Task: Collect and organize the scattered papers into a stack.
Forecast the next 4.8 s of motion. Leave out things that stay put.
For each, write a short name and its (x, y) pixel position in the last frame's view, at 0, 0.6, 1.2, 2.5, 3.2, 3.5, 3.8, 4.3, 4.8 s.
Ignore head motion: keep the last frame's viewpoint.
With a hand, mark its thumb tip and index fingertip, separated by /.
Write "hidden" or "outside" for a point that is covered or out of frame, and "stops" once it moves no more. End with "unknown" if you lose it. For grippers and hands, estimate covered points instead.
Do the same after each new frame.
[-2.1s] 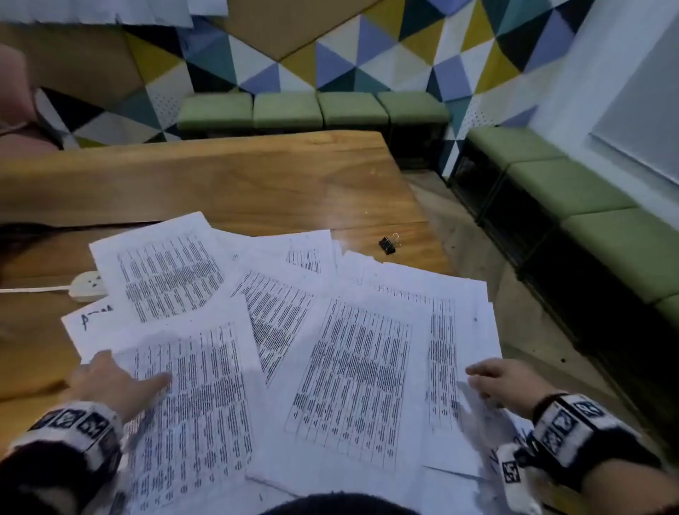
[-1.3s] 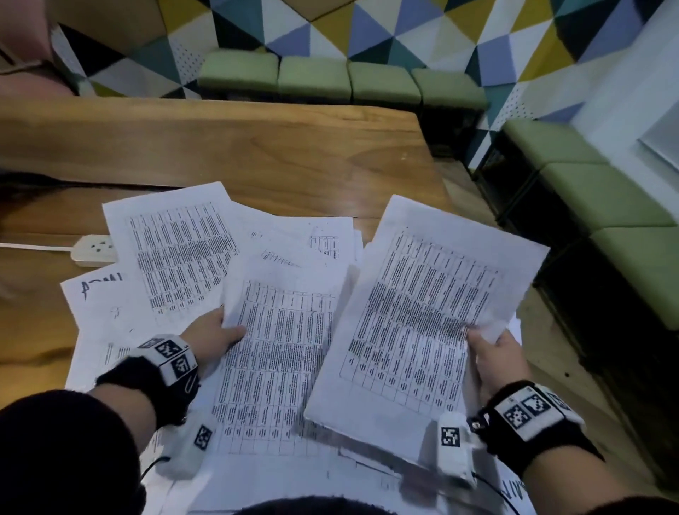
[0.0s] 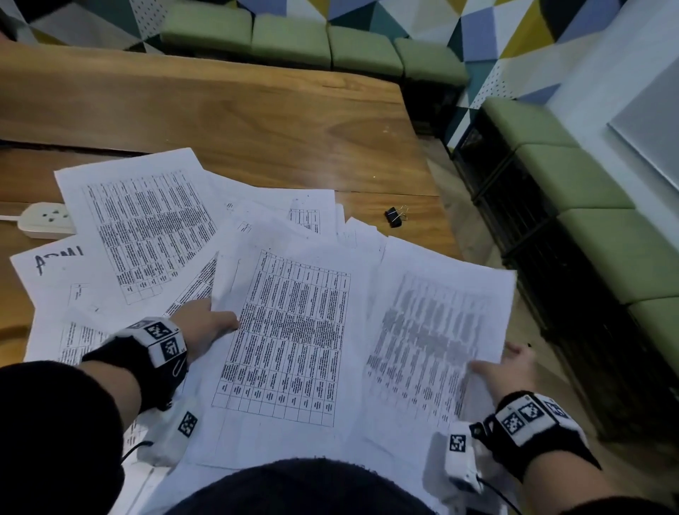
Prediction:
bunch of printed white papers: (324, 345) (320, 343) (296, 335) (296, 333) (299, 334) (294, 332) (301, 331) (287, 327) (293, 332)
left hand: (240, 319)/(218, 317) (239, 318)/(216, 314) (240, 318)/(223, 312) (248, 319)/(236, 311) (245, 317)/(235, 309) (245, 317)/(235, 310) (245, 316)/(235, 308) (242, 320)/(233, 313) (249, 307)/(229, 306)
right hand: (471, 366)/(505, 350) (462, 380)/(475, 379) (599, 268)/(611, 278) (369, 320)/(371, 313) (399, 330)/(416, 323) (387, 335)/(400, 337) (408, 338)/(420, 336) (510, 232)/(520, 239) (381, 330)/(379, 322)

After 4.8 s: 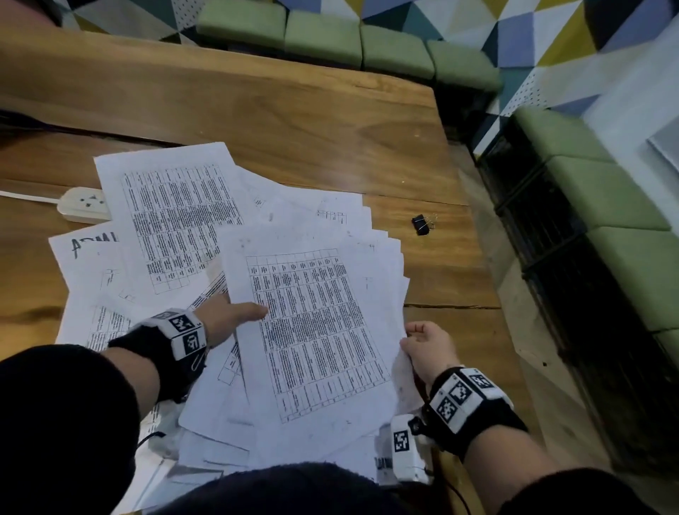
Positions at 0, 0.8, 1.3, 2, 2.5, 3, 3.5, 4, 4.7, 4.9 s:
bunch of printed white papers: (313, 334) (362, 322) (379, 328) (365, 324) stops
left hand: (274, 307)/(252, 303) (284, 289)/(269, 270) (202, 252)/(188, 259) (162, 186)/(154, 178) (189, 223)/(169, 220) (200, 242)/(169, 241) (183, 255)/(162, 252) (192, 222)/(170, 213) (166, 219)/(138, 217) (182, 234)/(149, 236)
right hand: (403, 340)/(401, 331) (398, 330)/(402, 328) (416, 344)/(422, 352) (397, 332)/(405, 336) stops

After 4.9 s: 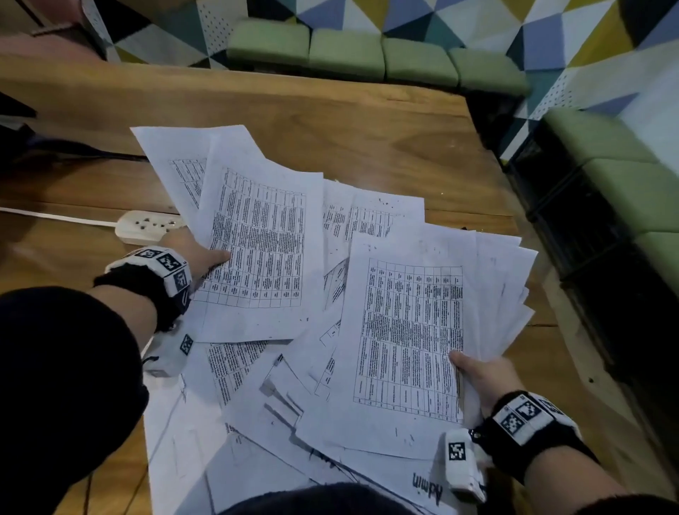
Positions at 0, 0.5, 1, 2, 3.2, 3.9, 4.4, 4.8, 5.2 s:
bunch of printed white papers: (408, 342) (407, 342) (393, 334) (398, 363) (396, 360) (398, 362) (401, 364) (401, 368) (396, 326)
left hand: (232, 254)/(202, 258) (225, 170)/(203, 193) (325, 270)/(313, 261) (221, 324)/(218, 326) (250, 310)/(203, 285) (186, 164)/(170, 143) (206, 125)/(198, 135) unknown
right hand: (448, 352)/(457, 358) (446, 350)/(456, 360) (462, 335)/(451, 360) (459, 364)/(484, 405) (447, 367)/(472, 386) (451, 367)/(478, 387) (449, 365)/(471, 389) (446, 367)/(474, 388) (459, 343)/(458, 363)

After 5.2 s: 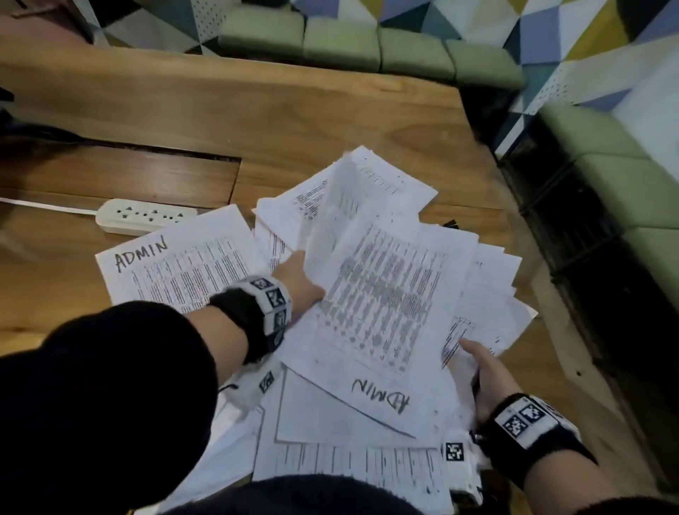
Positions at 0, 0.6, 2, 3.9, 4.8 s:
bunch of printed white papers: (382, 319) (406, 324) (398, 326) (375, 319) (382, 327)
left hand: (326, 290)/(317, 263) (300, 220)/(285, 209) (185, 328)/(167, 321) (305, 225)/(295, 216) (282, 283)/(270, 284)
right hand: (444, 335)/(444, 356) (434, 352)/(441, 358) (424, 349)/(445, 356) (437, 344)/(439, 359) (428, 351)/(438, 351)

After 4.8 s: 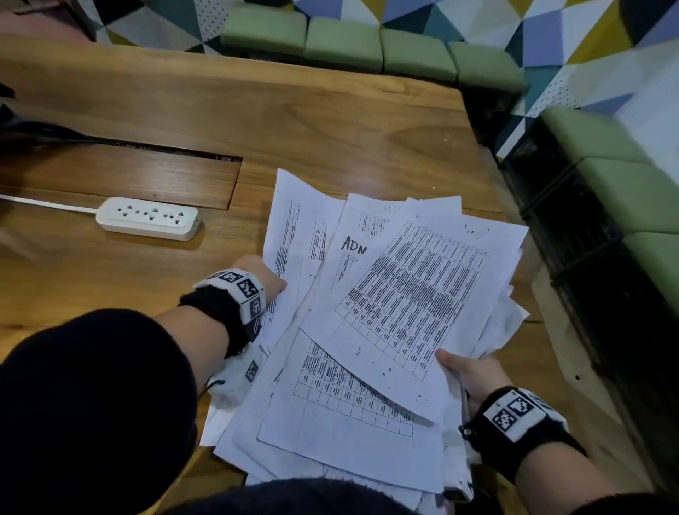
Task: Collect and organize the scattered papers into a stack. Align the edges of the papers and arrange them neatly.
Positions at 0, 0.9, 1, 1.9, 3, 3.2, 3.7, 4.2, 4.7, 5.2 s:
bunch of printed white papers: (382, 329) (369, 311) (368, 311) (478, 113) (399, 303) (398, 312) (491, 185) (471, 284) (509, 201) (488, 304)
left hand: (283, 283)/(270, 284) (313, 306)/(286, 320) (311, 315)/(280, 320) (387, 191)/(372, 157) (353, 273)/(353, 263) (330, 264)/(332, 255) (386, 192)/(386, 155) (363, 273)/(357, 211) (422, 250)/(408, 171) (407, 290)/(378, 254)
right hand: (427, 353)/(437, 353) (417, 322)/(424, 323) (415, 325)/(425, 317) (502, 203)/(515, 181) (500, 277)/(507, 269) (497, 333)/(494, 288) (511, 273)/(527, 258) (640, 463)/(597, 352) (551, 302)/(585, 276) (628, 394)/(606, 312)

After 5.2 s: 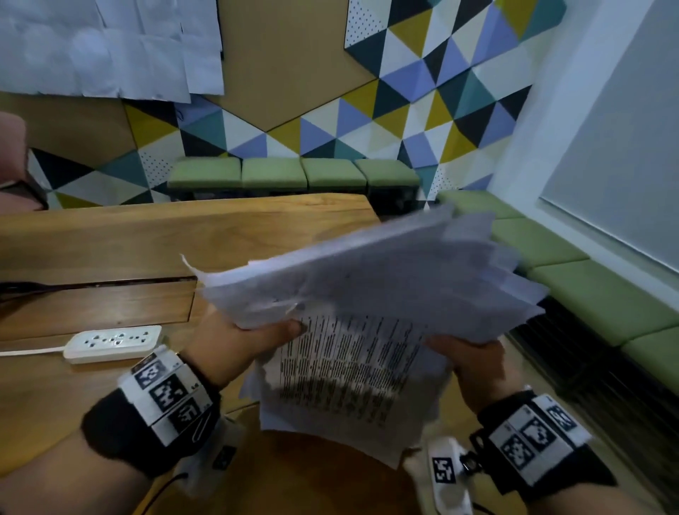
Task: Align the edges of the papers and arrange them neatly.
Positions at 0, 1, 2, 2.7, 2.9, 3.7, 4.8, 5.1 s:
bunch of printed white papers: (361, 324) (382, 280) (357, 331) (366, 327) (378, 301) (362, 335) (359, 339) (368, 326)
left hand: (310, 325)/(295, 311) (328, 320)/(325, 281) (298, 334)/(287, 282) (278, 292)/(289, 242) (314, 382)/(306, 314) (323, 341)/(306, 328) (326, 337)/(316, 296) (313, 319)/(312, 297)
right hand: (435, 351)/(432, 315) (453, 312)/(470, 283) (430, 350)/(443, 301) (429, 344)/(434, 313) (440, 331)/(440, 303) (437, 341)/(445, 322) (434, 235)/(433, 234) (494, 259)/(484, 268)

